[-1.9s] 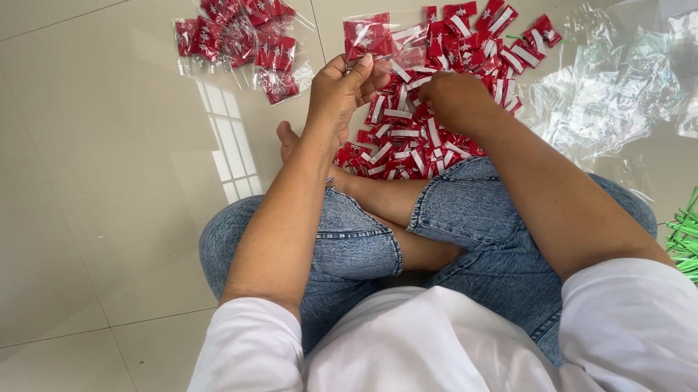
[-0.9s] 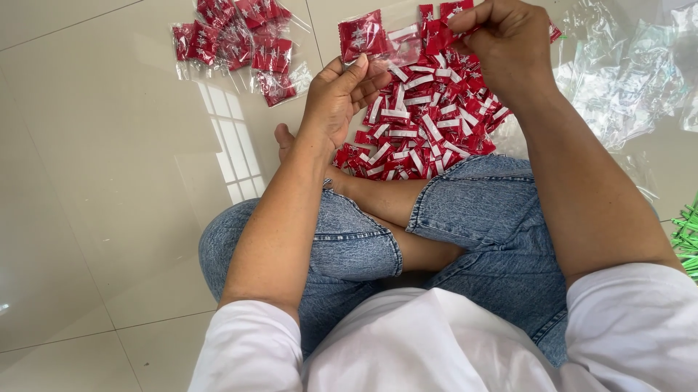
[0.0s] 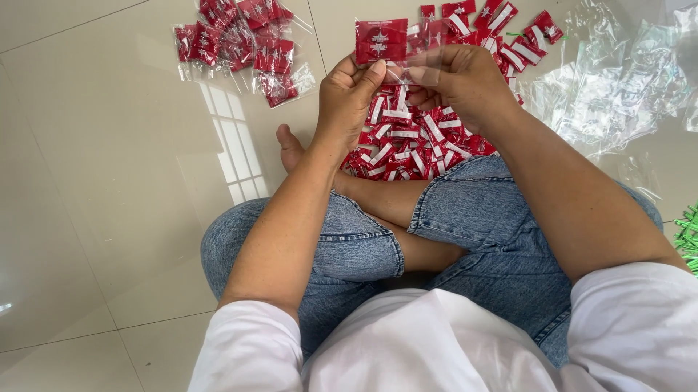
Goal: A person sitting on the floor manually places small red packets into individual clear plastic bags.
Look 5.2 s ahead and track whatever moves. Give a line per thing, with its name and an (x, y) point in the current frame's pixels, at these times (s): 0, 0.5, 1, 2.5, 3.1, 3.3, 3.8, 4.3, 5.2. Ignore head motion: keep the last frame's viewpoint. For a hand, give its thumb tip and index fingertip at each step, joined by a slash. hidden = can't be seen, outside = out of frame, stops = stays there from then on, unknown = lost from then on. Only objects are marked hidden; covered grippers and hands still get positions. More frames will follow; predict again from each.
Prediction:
clear plastic bag of red packets: (395, 42) (380, 37) (388, 40) (425, 70) (387, 67) (387, 72) (336, 74) (258, 75) (246, 85)
small red and white packet: (428, 49) (457, 11) (423, 53) hidden hidden hidden hidden hidden hidden
left hand: (380, 69)/(383, 58) (368, 62)/(373, 57) (375, 67)/(380, 60) (404, 89)/(408, 83) (385, 78)/(389, 77) (386, 81)/(386, 82) (345, 80)/(339, 77) (282, 54)/(275, 55) (334, 61)/(320, 45)
right hand: (416, 75)/(414, 67) (476, 13)/(476, 15) (443, 49)/(446, 49) (425, 95)/(433, 91) (449, 44)/(429, 57) (428, 70)/(422, 53) (419, 79)/(419, 64) (539, 61)/(556, 39) (626, 39)/(620, 36)

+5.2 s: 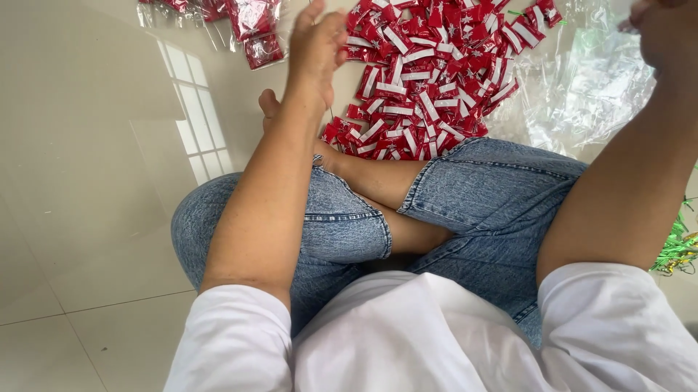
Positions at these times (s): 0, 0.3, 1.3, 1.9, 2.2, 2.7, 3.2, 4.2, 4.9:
clear plastic bag: hidden (458, 65) (417, 50) (401, 27) (381, 49) (342, 35) (335, 63) (368, 182) (374, 182)
left hand: (342, 19)/(325, 1) (434, 84)/(431, 60) (400, 40)/(409, 38) (395, 20)/outside (352, 11)/outside outside (303, 27)/(314, 33) (338, 148)/(351, 154) (342, 155)/(356, 157)
right hand: (631, 32)/(626, 28) (474, 37)/(473, 30) (438, 48)/(427, 33) (418, 101)/(400, 23) (403, 135)/(377, 62) (415, 95)/(400, 62) (410, 112)/(398, 100) (377, 191)/(383, 181) (385, 214)/(392, 203)

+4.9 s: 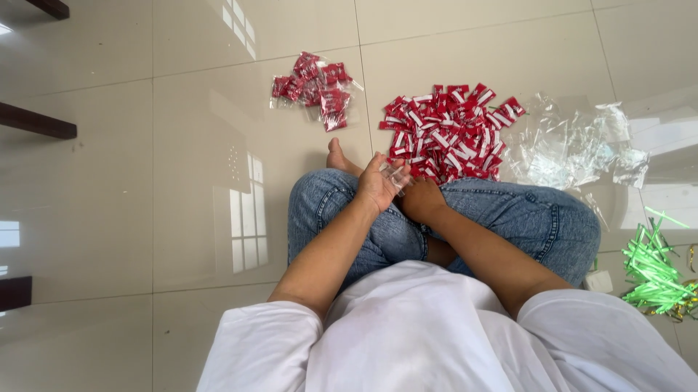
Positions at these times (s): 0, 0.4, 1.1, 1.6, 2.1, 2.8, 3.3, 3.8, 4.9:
clear plastic bag: (394, 175) (391, 178) (398, 176) (393, 176) (392, 174) (393, 146) (396, 105) (411, 85) (431, 86)
small red and white packet: hidden hidden hidden hidden hidden (440, 129) (437, 103) (422, 85) (424, 77)
left hand: (374, 153)/(383, 158) (371, 153)/(379, 158) (380, 148)/(388, 156) (376, 150)/(384, 155) (375, 146)/(383, 150) (375, 125)/(386, 131) (367, 86)/(382, 88) (385, 68)/(398, 60) (424, 86)/(418, 77)
right hand: (401, 201)/(406, 197) (400, 200)/(408, 202) (399, 195)/(409, 196) (419, 188)/(428, 189) (427, 171)/(431, 169) (444, 129)/(448, 123) (446, 101)/(456, 99) (428, 95)/(437, 87) (436, 77)/(438, 88)

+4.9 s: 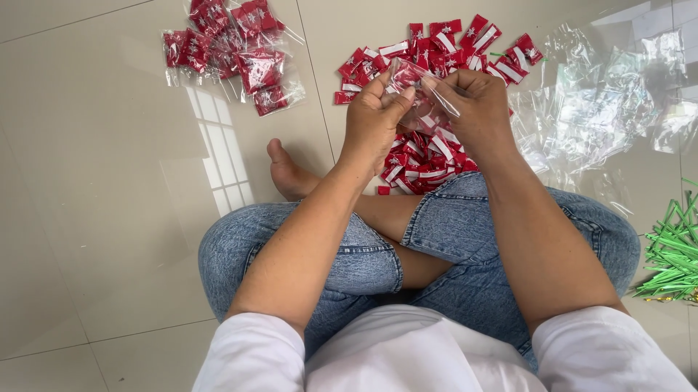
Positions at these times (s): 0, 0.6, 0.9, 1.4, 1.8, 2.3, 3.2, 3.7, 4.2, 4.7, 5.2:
clear plastic bag: (419, 93) (374, 64) (373, 65) (380, 65) (388, 70) (392, 72) (411, 80) (421, 98) (418, 96) (385, 64) (381, 62)
small red and white packet: (406, 77) (358, 56) (358, 60) (365, 55) (373, 56) (375, 58) (383, 66) hidden hidden hidden hidden
small red and white packet: hidden hidden (418, 115) (455, 66) (467, 56) (432, 71) (420, 78) (416, 89) (409, 100) hidden hidden
left hand: (408, 94)/(395, 68) (357, 68)/(336, 61) (353, 73)/(341, 67) (360, 70)/(350, 61) (366, 71)/(363, 61) (370, 73)/(367, 60) (390, 81)/(376, 65) (404, 93)/(400, 74) (404, 93)/(400, 72) (370, 74)/(363, 58) (365, 74)/(351, 58)
right hand: (426, 82)/(431, 99) (410, 145)/(407, 108) (420, 134)/(418, 122) (465, 63)/(466, 68) (462, 69)/(478, 48) (443, 86)/(442, 69) (438, 93)/(452, 69) (425, 103)/(439, 69) (418, 97)/(430, 84) (416, 132)/(412, 104) (433, 111)/(438, 110)

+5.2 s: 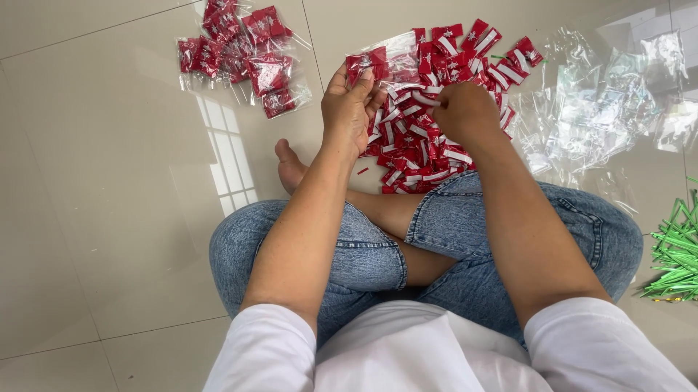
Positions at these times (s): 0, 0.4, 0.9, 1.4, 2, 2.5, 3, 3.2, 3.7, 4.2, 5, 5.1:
clear plastic bag: (382, 64) (383, 64) (392, 62) (393, 62) (411, 80) (417, 86) (414, 83) (415, 85) stops
small red and white packet: (430, 102) (447, 51) (444, 61) (427, 69) (421, 82) (421, 86) hidden hidden hidden hidden hidden hidden
left hand: (367, 76)/(353, 61) (367, 77)/(359, 62) (373, 76)/(368, 59) (375, 76)/(371, 58) (399, 87)/(398, 61) (404, 91)/(399, 66) (403, 88)/(405, 75) (394, 82)/(399, 69) (407, 93)/(399, 67) (410, 99)/(411, 77) stops
right hand: (434, 111)/(440, 110) (455, 68)/(463, 55) (459, 61)/(468, 56) (448, 76)/(445, 65) (435, 101)/(434, 85) (427, 107)/(438, 99) (423, 105)/(427, 103) (423, 112)/(429, 105) (418, 112)/(428, 109) (430, 82)/(431, 89) (426, 95)/(432, 96) (427, 91)/(430, 94)

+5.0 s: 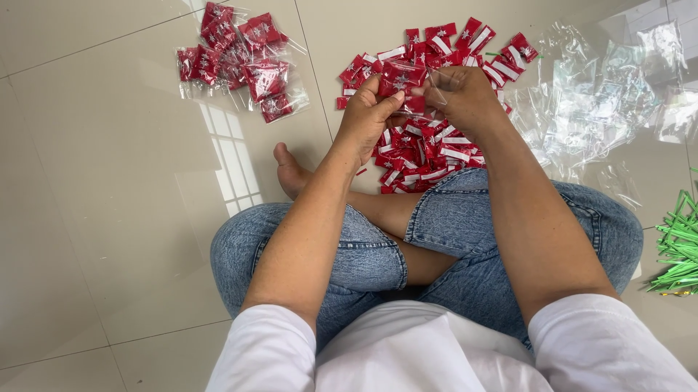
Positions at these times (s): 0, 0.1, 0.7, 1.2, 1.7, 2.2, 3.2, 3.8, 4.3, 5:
clear plastic bag: (410, 87) (411, 87) (407, 88) (400, 82) (401, 83) (410, 90) (319, 57) (391, 98) (266, 88) (266, 34)
left hand: (401, 96)/(402, 78) (399, 96)/(400, 79) (397, 96)/(396, 79) (387, 98)/(377, 84) (392, 87)/(383, 77) (395, 94)/(389, 83) (305, 61)/(309, 72) (374, 97)/(380, 96) (457, 122)/(450, 77) (405, 125)/(390, 115)
right hand: (418, 93)/(423, 95) (418, 89)/(421, 92) (413, 110)/(420, 107) (404, 113)/(411, 114) (400, 105)/(411, 109) (418, 79)/(420, 82) (383, 164)/(374, 137) (408, 89)/(405, 82) (401, 131)/(394, 124) (487, 84)/(499, 62)

